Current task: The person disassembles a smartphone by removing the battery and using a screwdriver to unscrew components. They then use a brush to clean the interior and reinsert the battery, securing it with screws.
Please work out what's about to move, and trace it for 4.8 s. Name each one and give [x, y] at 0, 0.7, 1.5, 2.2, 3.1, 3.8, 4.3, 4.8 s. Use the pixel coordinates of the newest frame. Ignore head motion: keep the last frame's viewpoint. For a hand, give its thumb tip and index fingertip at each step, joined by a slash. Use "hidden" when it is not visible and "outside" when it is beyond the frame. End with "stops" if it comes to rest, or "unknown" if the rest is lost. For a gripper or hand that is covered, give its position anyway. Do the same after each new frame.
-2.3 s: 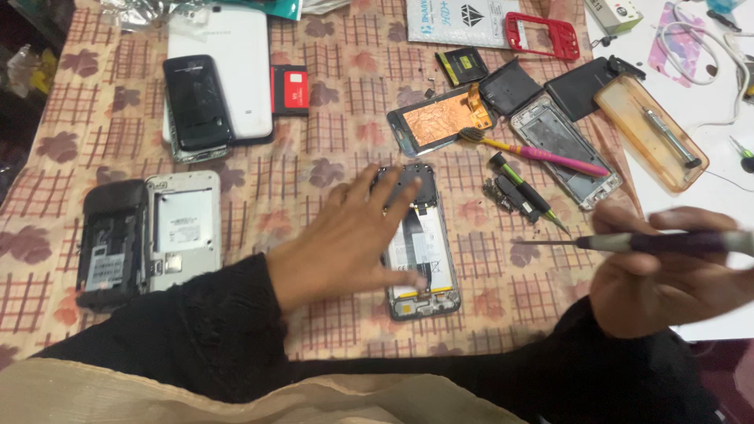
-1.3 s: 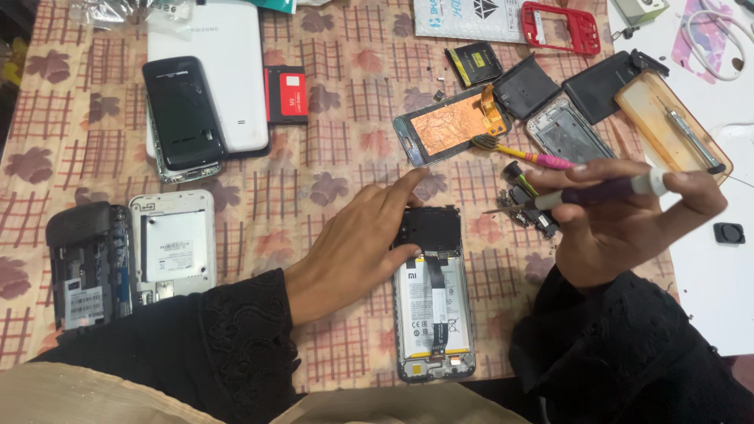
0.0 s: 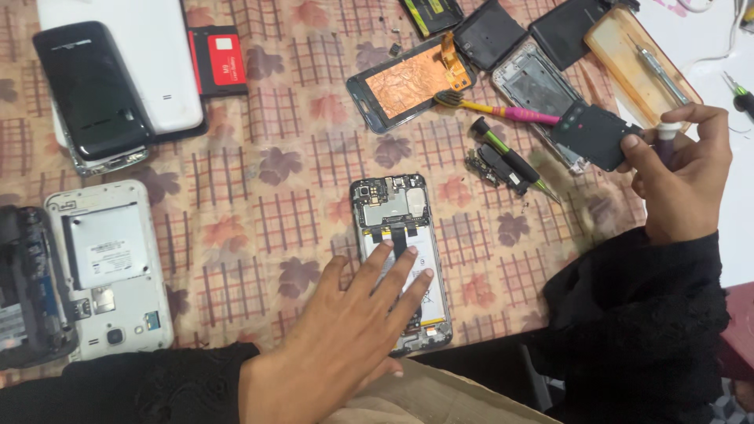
purple and white screwdriver: [666, 144] [561, 324] [443, 318] [449, 204] [470, 256] [520, 284] stops
black plastic motherboard cover: [593, 134] [558, 178] stops
white Mi battery with yellow edges: [409, 276] [409, 276] [409, 276] [409, 276] [250, 228] stops
pink and yellow toothbrush: [515, 113] [515, 113] [515, 113] [515, 113] [515, 113] [524, 114] [537, 109] [517, 129]
black flex ribbon cable: [401, 247] [401, 247] [401, 247] [401, 247] [401, 247] [409, 261] [447, 355] [407, 273]
left hand: [396, 376]/[427, 269] [401, 352]/[409, 266] [411, 299]/[390, 215] [402, 322]/[408, 208] [263, 204]/[264, 165] [399, 345]/[402, 286] [415, 286]/[412, 250] [406, 216]/[410, 137]
right hand: [630, 140]/[669, 123] [571, 326]/[600, 316] [453, 323]/[446, 306] [432, 211]/[432, 179] [494, 276]/[472, 259] [568, 128]/[563, 116] [576, 140]/[583, 132] [551, 159]/[556, 144]

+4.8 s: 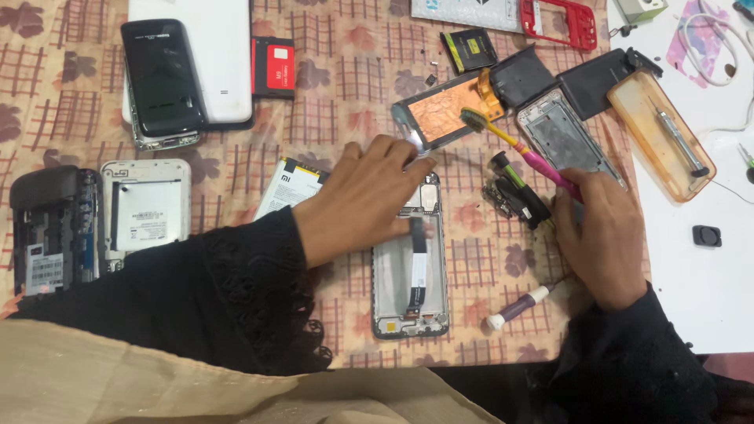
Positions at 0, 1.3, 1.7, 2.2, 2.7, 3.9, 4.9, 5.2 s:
pink and yellow toothbrush: [533, 159] [481, 218] [486, 221] [505, 220] [474, 243] [531, 296] [610, 158] [591, 183]
phone motherboard: [422, 194] [318, 183] [394, 195] [398, 206] [396, 237] [323, 179] [340, 194] [344, 198]
black flex ribbon cable: [418, 269] [418, 269] [418, 269] [418, 269] [418, 269] [433, 281] [402, 267] [402, 267]
left hand: [418, 225]/[433, 152] [309, 179]/[301, 151] [382, 203]/[384, 188] [382, 223]/[402, 216] [385, 238]/[407, 222] [309, 165]/[318, 140] [322, 180]/[323, 147] [338, 174]/[346, 166]
right hand: [560, 192]/[566, 178] [531, 236]/[516, 210] [531, 233]/[521, 211] [546, 226]/[536, 214] [531, 240]/[523, 231] [598, 300]/[573, 295] [637, 206]/[645, 179] [614, 233]/[627, 199]

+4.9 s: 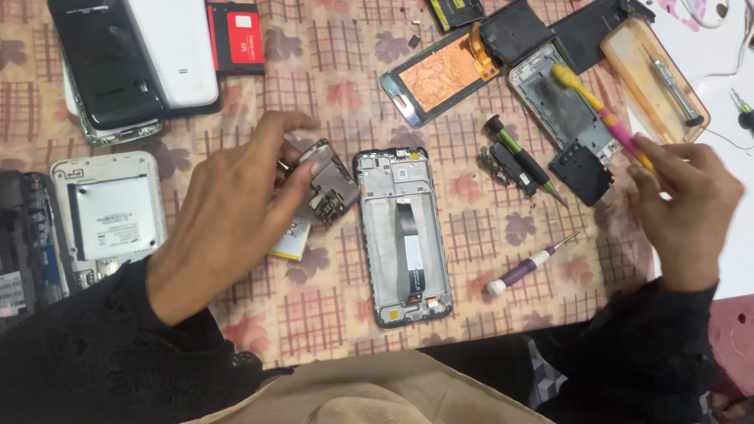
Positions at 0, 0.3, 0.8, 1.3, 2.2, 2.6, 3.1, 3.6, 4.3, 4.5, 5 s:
white Mi battery with yellow edges: [291, 233] [291, 233] [291, 233] [291, 233] [291, 233] [291, 233] [291, 233] [291, 233] [280, 210] [276, 212] [395, 251]
pink and yellow toothbrush: [613, 122] [596, 151] [587, 152] stops
phone motherboard: [326, 181] [334, 186] [373, 175] [403, 166] [418, 166] [415, 182] [403, 184] [407, 183] [397, 182] stops
black flex ribbon cable: [411, 251] [411, 251] [411, 251] [411, 251] [409, 325] [427, 313] [431, 309] [413, 269] [428, 343] [432, 362] [417, 376]
left hand: [304, 166]/[303, 128] [323, 159]/[330, 149] [398, 111]/[392, 123] [401, 142]/[415, 147] [402, 150]/[429, 123] [412, 166]/[425, 156] [384, 167]/[426, 153] [388, 180]/[418, 142] [254, 267]/[297, 143] [254, 277]/[291, 145] [396, 311]/[388, 212]
right hand: [635, 172]/[643, 143] [613, 202]/[628, 166] [494, 354]/[480, 325] [447, 379]/[432, 358] [401, 333]/[414, 332] [404, 330]/[412, 324] [405, 332]/[415, 326] [408, 322]/[416, 285] [429, 341]/[451, 336] [419, 352]/[438, 342] [434, 377]/[439, 362]

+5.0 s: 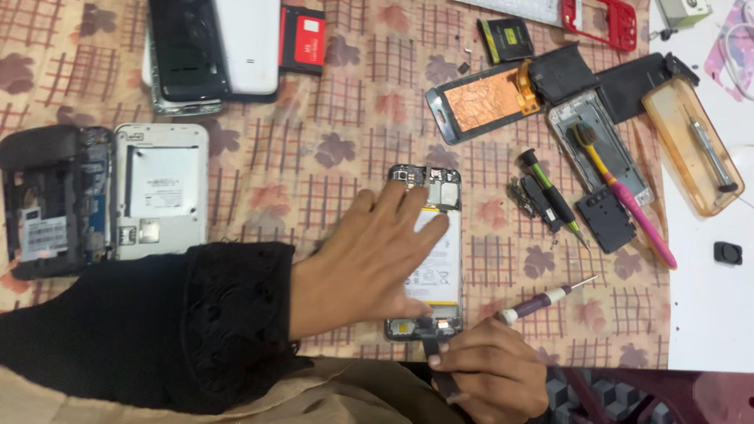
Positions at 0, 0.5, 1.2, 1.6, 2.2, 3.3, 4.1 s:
white Mi battery with yellow edges: [426, 257] [435, 275] [436, 275] [427, 273] stops
black flex ribbon cable: [442, 375] [447, 376] [444, 367] [444, 366] [446, 371] [440, 362] [451, 276]
left hand: [417, 316]/[423, 220] [426, 294]/[432, 229] [417, 271]/[451, 227] [440, 233]/[455, 221] [426, 228]/[442, 218] [416, 233]/[437, 212] [454, 266]/[458, 240]
right hand: [446, 387]/[454, 372] [453, 380]/[457, 371] [447, 372]/[450, 364] [444, 375]/[450, 365] [451, 377]/[455, 369] [444, 374]/[454, 368] [443, 319]/[449, 291]

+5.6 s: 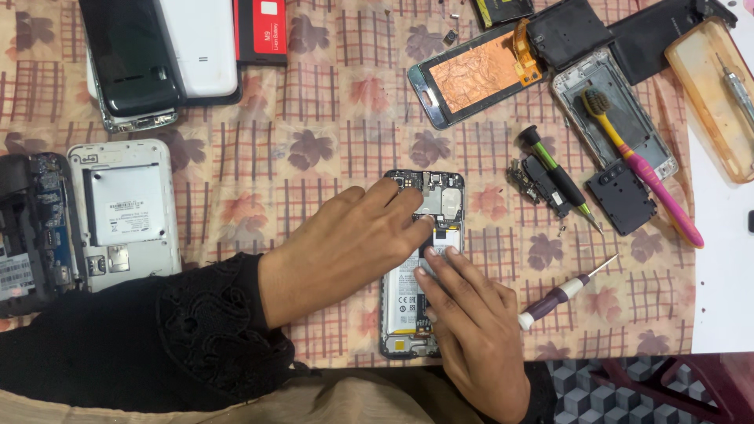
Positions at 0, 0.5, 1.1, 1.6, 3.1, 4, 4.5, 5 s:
left hand: [389, 232]/[404, 216] [395, 230]/[395, 216] [383, 255]/[377, 239] [386, 236]/[395, 222] [372, 231]/[404, 205] [418, 346]/[439, 244] [431, 336]/[440, 245] [443, 336]/[437, 243]
right hand: [437, 311]/[421, 268] [407, 330]/[421, 272] [408, 325]/[421, 272] [409, 324]/[418, 271] [490, 333]/[484, 314] [612, 281]/[612, 263] [621, 231]/[636, 199] [528, 202]/[531, 190]

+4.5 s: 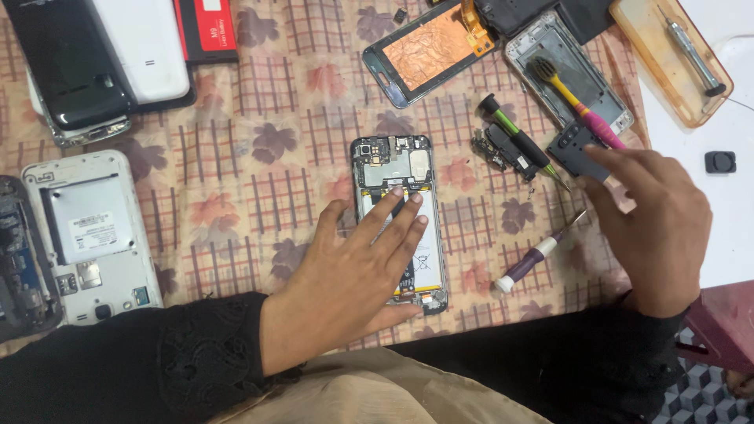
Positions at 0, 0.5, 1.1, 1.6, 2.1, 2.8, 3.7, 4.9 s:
small charging port circuit board: [487, 150] [482, 142] [462, 261] [406, 314] [411, 312] [426, 304] stops
left hand: [416, 311]/[414, 221] [427, 309]/[411, 219] [427, 297]/[411, 218] [416, 292]/[413, 224] [406, 308]/[413, 228] [404, 318]/[392, 310] [433, 313]/[442, 297] [413, 300]/[408, 288]
right hand: [585, 186]/[596, 153] [495, 168]/[496, 156] [482, 260]/[471, 258] [437, 313]/[435, 297] [435, 334]/[437, 310] [447, 315]/[448, 300] [452, 322]/[449, 311] [448, 324]/[439, 311]

